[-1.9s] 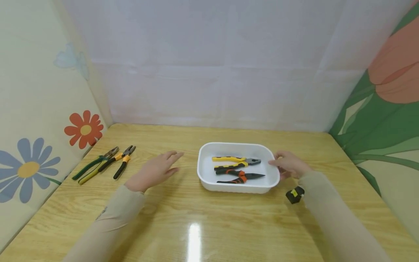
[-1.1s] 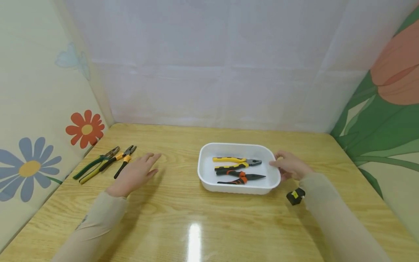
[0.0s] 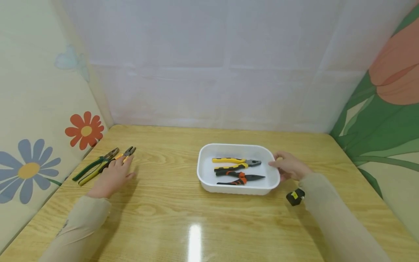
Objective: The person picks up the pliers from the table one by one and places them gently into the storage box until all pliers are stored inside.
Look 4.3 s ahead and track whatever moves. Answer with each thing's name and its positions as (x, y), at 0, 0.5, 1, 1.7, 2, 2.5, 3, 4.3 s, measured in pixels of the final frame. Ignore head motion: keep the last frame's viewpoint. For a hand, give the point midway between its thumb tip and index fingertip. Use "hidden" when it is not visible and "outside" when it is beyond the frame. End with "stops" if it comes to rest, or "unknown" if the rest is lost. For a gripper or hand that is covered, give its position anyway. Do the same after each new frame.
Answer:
left hand: (136, 167) (134, 167) (130, 164) (127, 164) (128, 164) (130, 162) (131, 162) (133, 158)

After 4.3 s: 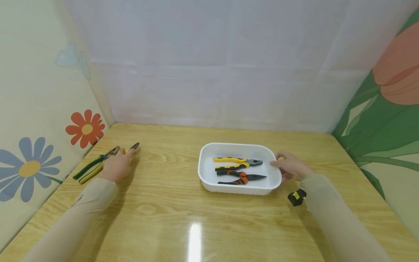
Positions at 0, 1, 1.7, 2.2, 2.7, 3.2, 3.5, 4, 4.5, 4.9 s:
black and orange-yellow combination pliers: (128, 151) (147, 148) (162, 149) (170, 151) (178, 151) (184, 153) (187, 154) (192, 155) (197, 156) (203, 156)
left hand: (134, 157) (151, 155) (166, 156) (172, 157) (180, 157) (185, 160) (187, 161) (193, 161) (197, 161) (202, 162)

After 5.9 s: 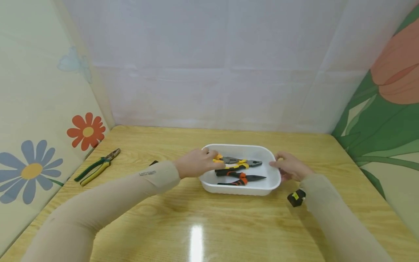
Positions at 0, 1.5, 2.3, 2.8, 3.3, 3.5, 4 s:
black and orange-yellow combination pliers: (219, 159) (241, 162) (245, 168) (247, 171) stops
left hand: (220, 164) (242, 170) (248, 175) (253, 179) (249, 176) (245, 172) (230, 167)

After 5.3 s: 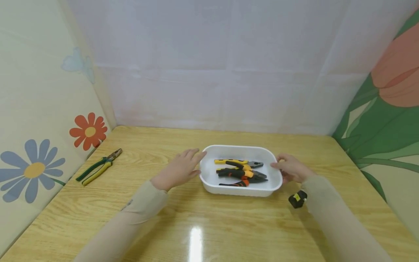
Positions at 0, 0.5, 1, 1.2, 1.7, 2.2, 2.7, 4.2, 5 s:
left hand: (206, 163) (196, 162) (187, 163) (182, 163) (172, 163) (162, 164) (154, 166) (129, 163) (118, 164)

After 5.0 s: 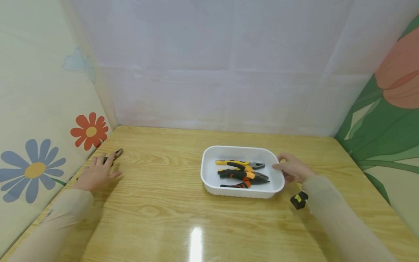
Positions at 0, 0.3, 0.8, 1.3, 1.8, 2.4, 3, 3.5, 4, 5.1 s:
green and yellow combination pliers: (106, 159) (106, 159) (108, 162) (108, 161) (107, 162) (117, 164) (127, 163) (130, 164) (138, 164) (158, 161)
left hand: (118, 164) (116, 164) (112, 163) (112, 165) (113, 165) (121, 171) (131, 170) (134, 171) (140, 171) (161, 167)

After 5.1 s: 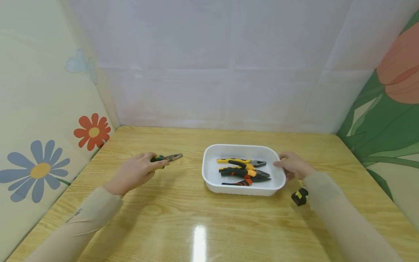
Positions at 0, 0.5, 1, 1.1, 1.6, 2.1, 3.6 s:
green and yellow combination pliers: (158, 160) (163, 157) (170, 155) (170, 155) (180, 155) (188, 154) (209, 154)
left hand: (163, 166) (167, 164) (174, 164) (175, 163) (184, 162) (193, 162) (214, 162)

